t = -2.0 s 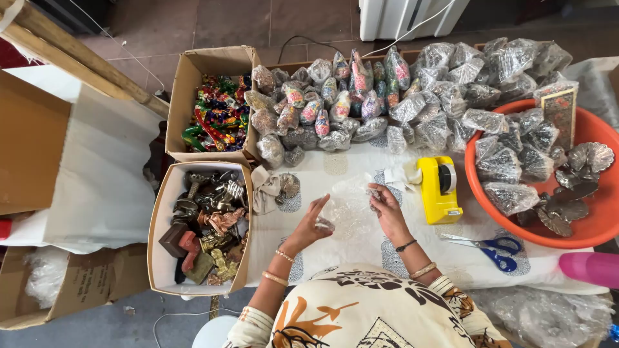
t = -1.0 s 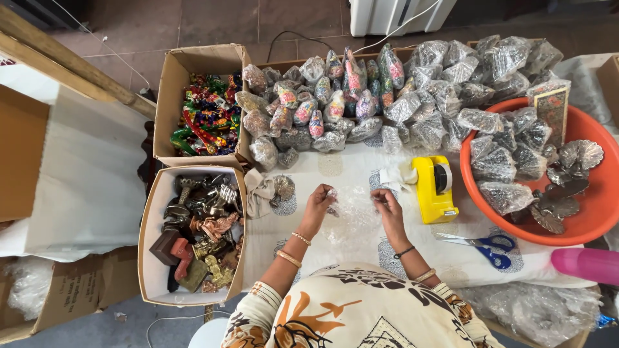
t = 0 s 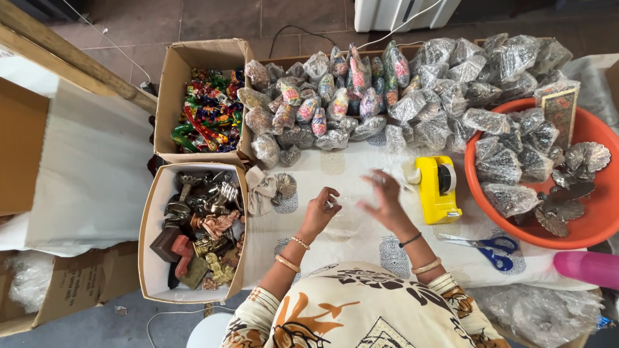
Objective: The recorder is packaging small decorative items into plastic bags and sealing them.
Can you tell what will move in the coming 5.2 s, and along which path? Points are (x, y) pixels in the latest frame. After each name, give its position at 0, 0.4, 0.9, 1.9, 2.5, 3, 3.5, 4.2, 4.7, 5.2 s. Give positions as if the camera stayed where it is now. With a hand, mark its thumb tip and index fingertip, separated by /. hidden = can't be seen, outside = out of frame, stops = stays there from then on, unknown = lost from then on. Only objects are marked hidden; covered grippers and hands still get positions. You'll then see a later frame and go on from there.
left hand: (340, 207)/(335, 195) (335, 209)/(329, 204) (314, 193)/(319, 196) (332, 198)/(334, 193) (328, 185)/(326, 185) (343, 216)/(336, 193) (317, 207)/(315, 191) (336, 236)/(336, 200) (318, 205)/(314, 199) (314, 194)/(313, 191)
right hand: (364, 195)/(372, 172) (374, 190)/(370, 191) (386, 181)/(383, 187) (362, 188)/(364, 182) (377, 180)/(376, 177) (364, 211)/(377, 187) (373, 219)/(387, 191) (376, 220)/(387, 191) (339, 232)/(329, 223) (335, 250)/(324, 232)

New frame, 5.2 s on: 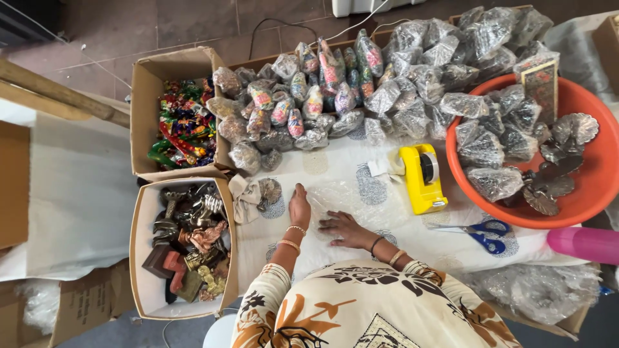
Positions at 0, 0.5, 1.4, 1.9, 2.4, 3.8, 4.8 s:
scalloped silver metal dish: (541, 201) (541, 201) (541, 201) (567, 181) (587, 201) (363, 181) (328, 207)
small white wiping cloth: (386, 165) (386, 165) (386, 165) (386, 165) (386, 165) (386, 165) (329, 185)
left hand: (303, 193)/(302, 190) (306, 185)/(303, 181) (355, 214)/(353, 188) (353, 214)/(352, 189) (353, 214)/(351, 189) (344, 224)/(343, 212) (320, 199)/(326, 196)
right hand: (330, 247)/(317, 230) (370, 218)/(369, 202) (454, 227)/(455, 222) (531, 200)/(564, 181) (604, 195)/(605, 199) (363, 177)/(366, 174) (332, 201)/(323, 193)

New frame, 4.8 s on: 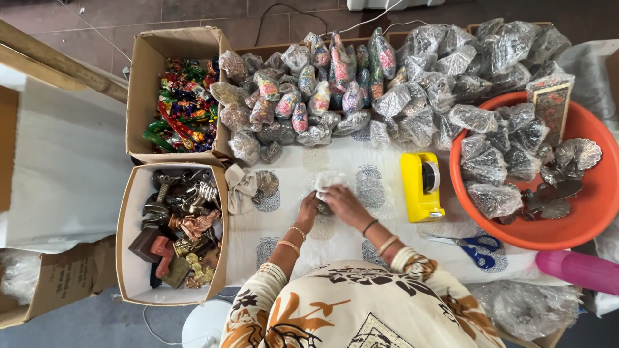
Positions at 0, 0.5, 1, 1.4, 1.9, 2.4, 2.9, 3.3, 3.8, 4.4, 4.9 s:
clear bubble wrap sheet: (343, 193) (343, 193) (343, 193) (343, 193) (343, 193) (343, 193) (343, 193) (339, 200) (338, 202) (341, 202) (348, 207)
scalloped silver metal dish: (325, 204) (328, 203) (331, 201) (330, 202) (334, 202) (341, 202) (341, 194) (341, 197) (339, 199) (340, 201) (344, 200)
small white wiping cloth: (330, 183) (344, 199) (341, 215) (342, 201) (401, 157) (385, 163) stops
left hand: (319, 195)/(324, 193) (320, 194)/(322, 198) (321, 196)/(324, 198) (323, 193)/(326, 194) (325, 194)/(329, 196) (332, 205)/(330, 196) (331, 220)/(336, 214) (318, 208)/(318, 205) (313, 197)/(315, 177) (348, 229)/(360, 199) (340, 214)/(346, 197)
right hand: (331, 199)/(323, 191) (348, 208)/(346, 204) (350, 230)/(345, 226) (344, 214)/(343, 209) (396, 183)/(392, 168) (346, 210)/(356, 204) (348, 205)/(350, 198) (348, 215)/(348, 204) (350, 214)/(348, 206) (354, 213)/(355, 203) (354, 204)/(358, 197)

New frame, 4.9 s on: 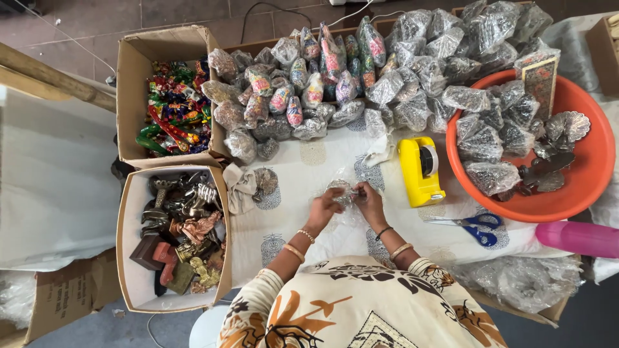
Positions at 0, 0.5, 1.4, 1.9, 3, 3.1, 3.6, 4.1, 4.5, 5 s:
left hand: (338, 207)/(343, 190) (339, 207)/(352, 197) (334, 209)/(347, 200) (341, 209)/(348, 191) (321, 211)/(332, 203) (326, 211)/(335, 204) (344, 198)/(350, 181) stops
right hand: (351, 196)/(355, 188) (357, 189)/(360, 183) (354, 199)/(350, 192) (353, 202)/(350, 193) (346, 199)/(346, 190) (346, 198)/(347, 190) (347, 199)/(348, 192) (348, 218)/(349, 199) (353, 210)/(349, 203) (352, 205)/(349, 200)

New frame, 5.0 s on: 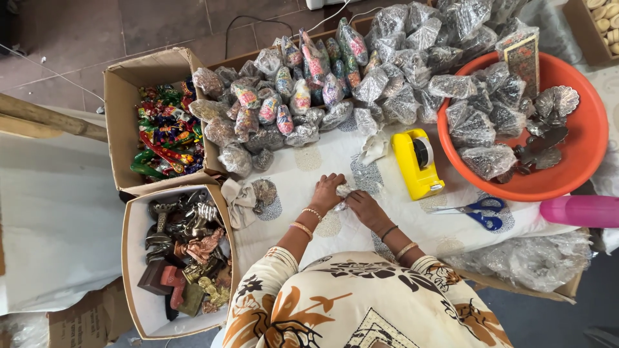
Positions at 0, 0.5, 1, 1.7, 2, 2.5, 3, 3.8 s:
right hand: (349, 206)/(346, 201) (348, 198)/(352, 185) (359, 187)/(361, 182) (357, 178)/(358, 175) (357, 188)/(355, 183) (350, 202)/(351, 194) (347, 184)/(351, 176) (340, 187)/(341, 179)

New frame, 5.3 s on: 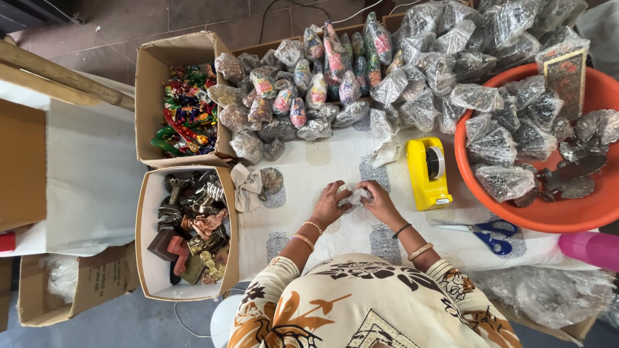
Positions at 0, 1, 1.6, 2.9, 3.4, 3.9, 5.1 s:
left hand: (350, 207)/(351, 194) (350, 207)/(346, 188) (350, 209)/(347, 190) (346, 208)/(338, 186) (343, 203)/(340, 185) (342, 198)/(339, 183) (338, 203)/(341, 201)
right hand: (362, 200)/(358, 189) (353, 201)/(344, 191) (350, 197)/(354, 190) (349, 202)/(350, 191) stops

